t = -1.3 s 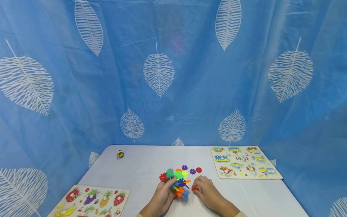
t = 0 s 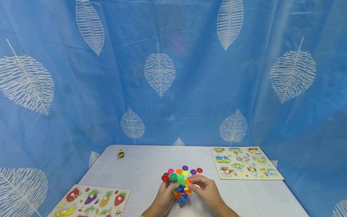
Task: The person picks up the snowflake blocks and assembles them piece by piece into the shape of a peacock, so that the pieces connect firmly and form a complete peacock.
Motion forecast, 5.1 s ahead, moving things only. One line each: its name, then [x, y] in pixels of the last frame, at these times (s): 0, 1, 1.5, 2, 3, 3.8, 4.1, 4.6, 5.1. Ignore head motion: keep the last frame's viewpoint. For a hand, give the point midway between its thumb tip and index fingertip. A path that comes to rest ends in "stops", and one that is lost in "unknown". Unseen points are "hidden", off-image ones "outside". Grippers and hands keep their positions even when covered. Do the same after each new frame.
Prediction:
red snowflake block: [200, 170] [200, 170] [200, 170] [200, 170] [201, 178] [194, 176] [191, 175] [189, 179] [187, 180]
left hand: [178, 181] [181, 179] [183, 180] [174, 174] [176, 177] [176, 179] [177, 178] stops
right hand: [190, 184] [188, 186] [188, 186] [193, 179] [201, 180] [195, 178] [194, 177] [191, 180] [189, 182]

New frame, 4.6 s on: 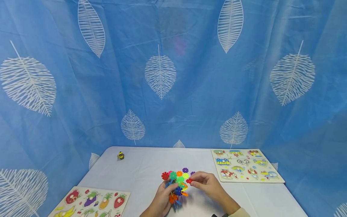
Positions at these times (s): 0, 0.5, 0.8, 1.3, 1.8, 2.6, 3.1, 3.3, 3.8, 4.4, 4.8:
purple snowflake block: [193, 174] [193, 174] [193, 174] [193, 174] [193, 174] [193, 174] [194, 185] [194, 183] [190, 178] [188, 181] [188, 182]
left hand: [177, 181] [179, 181] [179, 182] [180, 183] [180, 184] [173, 178] [174, 179] [176, 181] [179, 184] [182, 185] [183, 186]

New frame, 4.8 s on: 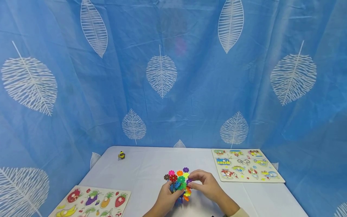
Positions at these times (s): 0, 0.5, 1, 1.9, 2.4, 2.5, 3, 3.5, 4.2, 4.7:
multicolored snowflake block assembly: [181, 187] [180, 188] [178, 185] [169, 180] [171, 181] [173, 181] [176, 184] [179, 187] [180, 188] [181, 190]
green snowflake block: hidden hidden hidden [184, 186] [190, 191] [191, 184] [193, 175] [190, 176] [188, 179] [187, 180]
left hand: [184, 186] [184, 185] [179, 181] [165, 173] [168, 173] [170, 173] [174, 176] [177, 176] [181, 178] [181, 179]
right hand: [189, 182] [189, 184] [190, 175] [185, 195] [190, 193] [191, 187] [194, 177] [193, 178] [189, 181] [188, 182]

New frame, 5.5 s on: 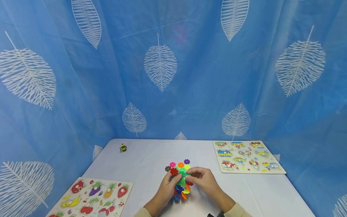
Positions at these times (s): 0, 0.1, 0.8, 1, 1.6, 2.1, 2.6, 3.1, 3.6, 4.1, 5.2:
multicolored snowflake block assembly: [181, 183] [181, 183] [172, 175] [172, 175] [174, 175] [177, 180] [181, 186] [182, 187] [182, 189] [178, 181] [172, 175]
blue snowflake block: hidden hidden hidden [182, 188] [190, 182] [193, 168] [190, 174] [191, 175] [191, 176] hidden hidden
pink snowflake block: [176, 189] [176, 189] [176, 189] [176, 189] [176, 189] hidden hidden hidden hidden hidden [183, 196]
left hand: [183, 173] [182, 171] [167, 164] [167, 164] [169, 165] [176, 169] [184, 175] [186, 179] [187, 180] [178, 169] [170, 167]
right hand: [187, 176] [188, 172] [182, 190] [185, 192] [189, 185] [194, 170] [191, 175] [191, 176] [191, 177] [192, 169] [185, 195]

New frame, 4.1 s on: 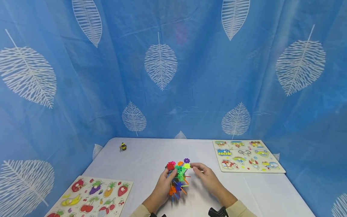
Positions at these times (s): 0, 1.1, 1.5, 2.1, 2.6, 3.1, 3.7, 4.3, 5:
multicolored snowflake block assembly: [178, 180] [172, 174] [176, 178] [182, 184] [183, 188] [184, 190] [183, 189] [176, 178] [172, 172]
pink snowflake block: hidden [183, 195] [196, 171] [194, 169] [193, 176] [193, 177] [191, 178] hidden hidden
left hand: [178, 168] [170, 165] [175, 168] [184, 174] [188, 181] [190, 184] [188, 183] [175, 166] [166, 164]
right hand: [192, 168] [185, 194] [197, 171] [196, 171] [194, 175] [193, 177] [192, 177] [189, 177] [186, 178]

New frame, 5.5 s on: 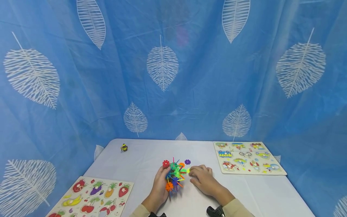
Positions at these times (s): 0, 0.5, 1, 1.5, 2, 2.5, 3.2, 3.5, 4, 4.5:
multicolored snowflake block assembly: [175, 176] [176, 178] [179, 180] [182, 187] [182, 189] [182, 190] [182, 189] [180, 184] [175, 174] [176, 177]
yellow snowflake block: [189, 172] [193, 177] [198, 175] [196, 168] [190, 171] [189, 173] [188, 175] hidden hidden hidden
left hand: [171, 166] [174, 167] [178, 169] [182, 172] [184, 175] [184, 176] [185, 177] [179, 171] [167, 164] [169, 165]
right hand: [190, 177] [192, 179] [197, 176] [198, 168] [194, 171] [192, 173] [192, 175] [192, 166] [188, 175] [188, 186]

